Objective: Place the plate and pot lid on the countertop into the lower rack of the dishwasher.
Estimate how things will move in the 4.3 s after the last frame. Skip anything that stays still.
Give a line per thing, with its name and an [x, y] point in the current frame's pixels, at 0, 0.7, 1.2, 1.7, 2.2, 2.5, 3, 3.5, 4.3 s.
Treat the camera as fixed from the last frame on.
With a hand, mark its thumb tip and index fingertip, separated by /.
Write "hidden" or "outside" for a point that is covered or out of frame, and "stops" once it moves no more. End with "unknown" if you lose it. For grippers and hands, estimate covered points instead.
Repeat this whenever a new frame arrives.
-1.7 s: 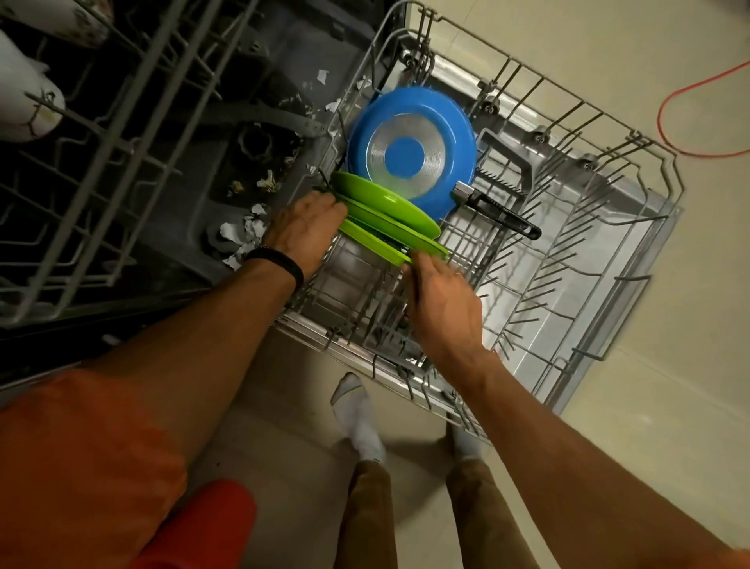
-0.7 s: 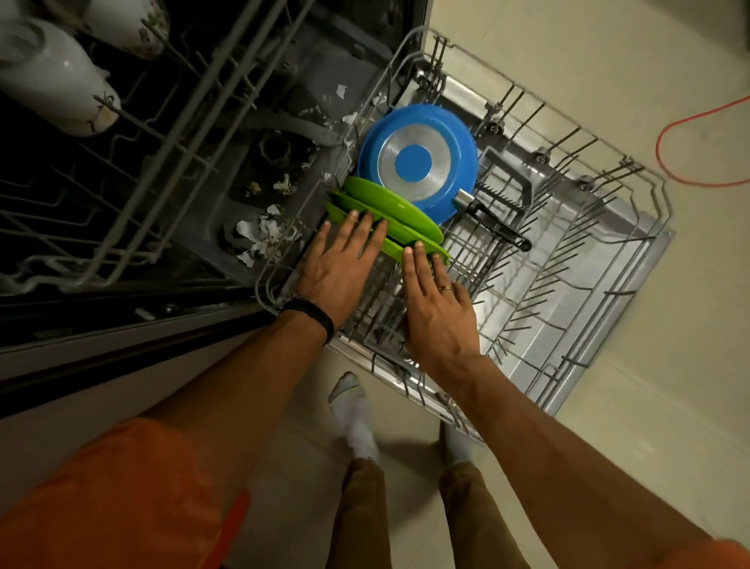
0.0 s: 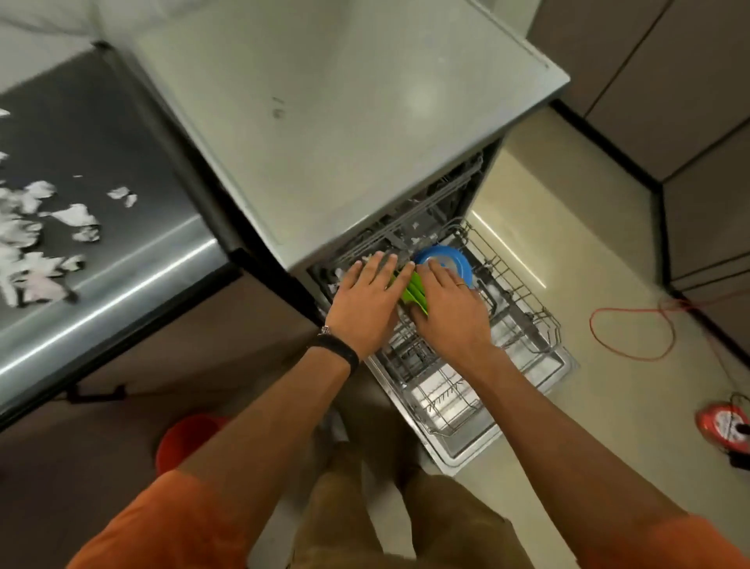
tan speckled plate: hidden outside outside outside outside outside outside outside [158, 377]
left hand: [393, 301]/[407, 256] outside outside outside outside outside outside outside [143, 389]/[137, 384]
right hand: [409, 302]/[421, 259] outside outside outside outside outside outside outside [178, 435]/[158, 364]

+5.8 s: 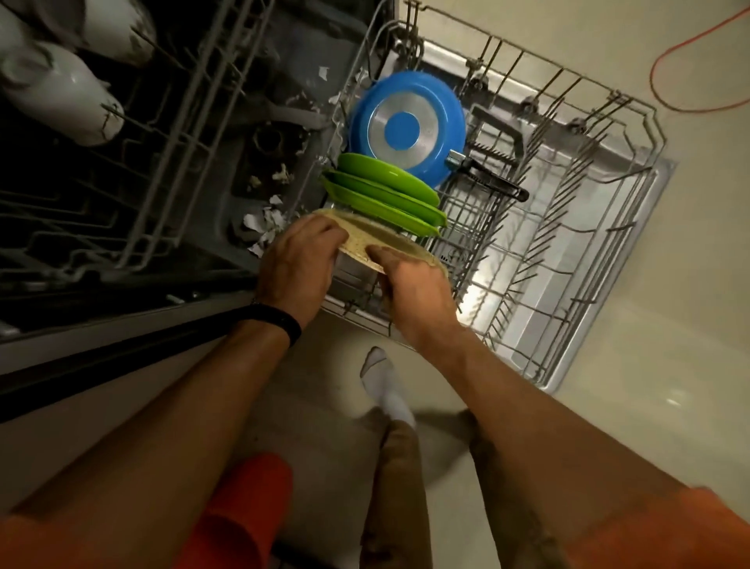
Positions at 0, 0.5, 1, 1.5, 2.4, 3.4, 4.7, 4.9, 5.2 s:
tan speckled plate: [377, 243] [366, 235] [359, 238] stops
left hand: [321, 252]/[339, 239] [314, 234]/[328, 224] [330, 256]/[340, 218] [350, 271]/[349, 203] unknown
right hand: [390, 279]/[370, 242] [373, 252]/[355, 226] [370, 270]/[370, 235] [380, 293]/[388, 230] unknown

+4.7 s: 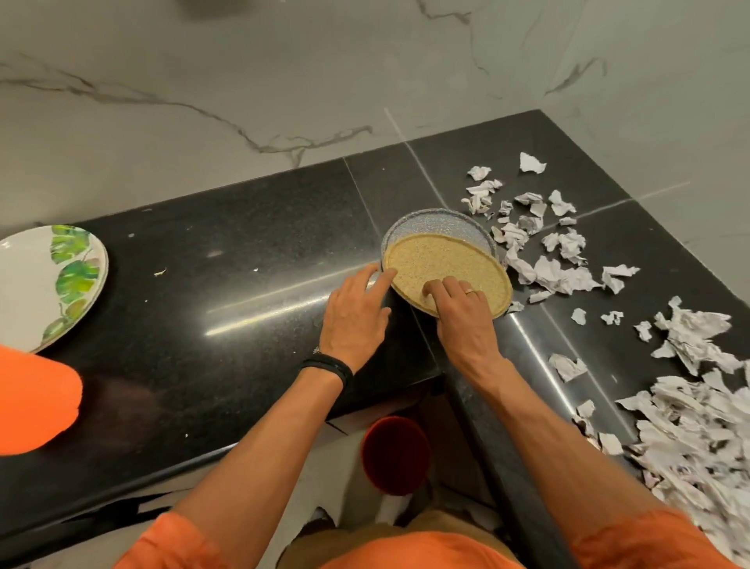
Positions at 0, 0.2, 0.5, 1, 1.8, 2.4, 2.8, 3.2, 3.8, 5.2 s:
tan speckled plate: [446, 275] [437, 289] [416, 347] outside outside outside outside outside outside outside
left hand: [383, 314]/[390, 272] [373, 305]/[391, 260] [365, 303]/[395, 284] [452, 543]/[465, 557] outside outside outside outside outside outside
right hand: [446, 306]/[432, 298] [453, 320]/[433, 303] [439, 389]/[419, 361] outside outside outside outside outside outside outside

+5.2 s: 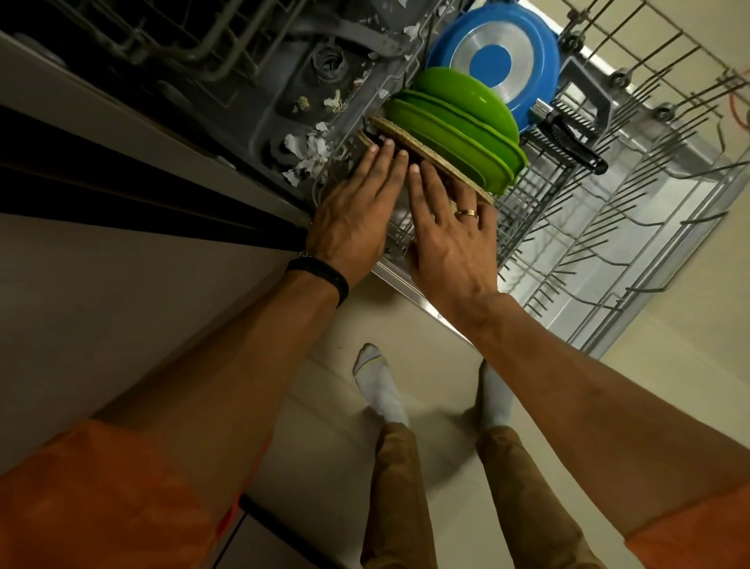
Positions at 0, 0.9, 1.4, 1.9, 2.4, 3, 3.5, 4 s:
left hand: [375, 209]/[400, 151] [480, 216]/outside unknown

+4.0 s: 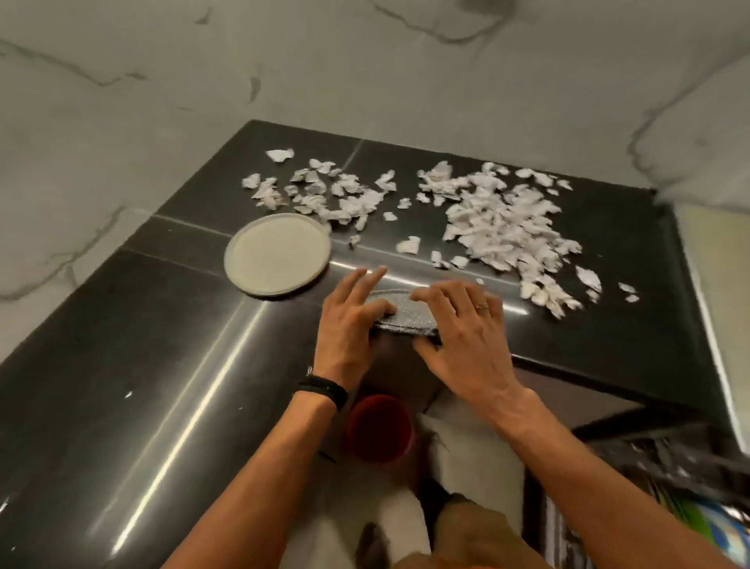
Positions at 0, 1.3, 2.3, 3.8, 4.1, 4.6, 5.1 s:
grey speckled plate: [405, 312] [660, 560] [632, 535] [644, 529] [644, 529] hidden hidden
left hand: [379, 333]/[393, 315] [635, 531]/[655, 547] [622, 507]/[637, 518] [614, 509]/[651, 513] [621, 515]/[658, 515] [709, 556]/[743, 543] outside
right hand: [422, 339]/[421, 299] outside/[681, 565] [632, 547]/[648, 531] [619, 542]/[657, 533] [618, 542]/[661, 536] outside outside

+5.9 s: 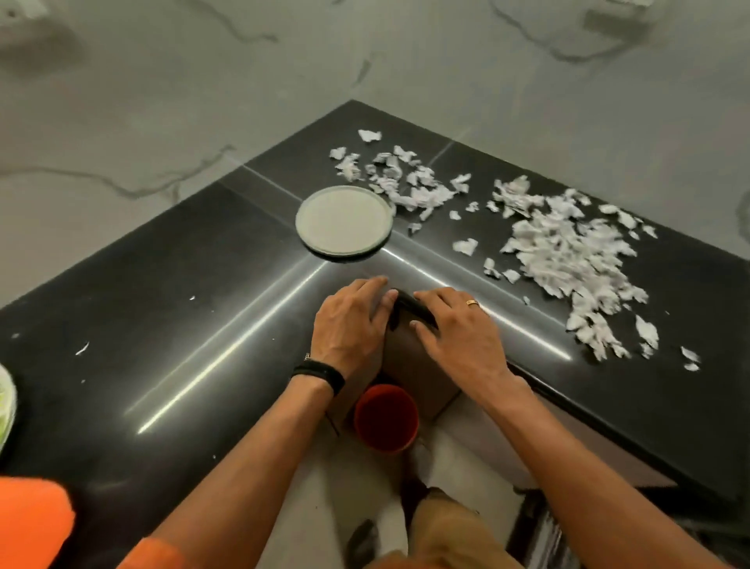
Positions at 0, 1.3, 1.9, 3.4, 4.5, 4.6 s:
white plate: [343, 219] [371, 198] [465, 320] outside outside outside
left hand: [391, 292]/[383, 278] [338, 248]/[336, 216] [429, 333]/[444, 318] [587, 568]/outside [605, 560]/outside [609, 565]/outside
right hand: [414, 325]/[420, 296] [393, 221]/[387, 218] [461, 362]/[478, 315] outside outside outside

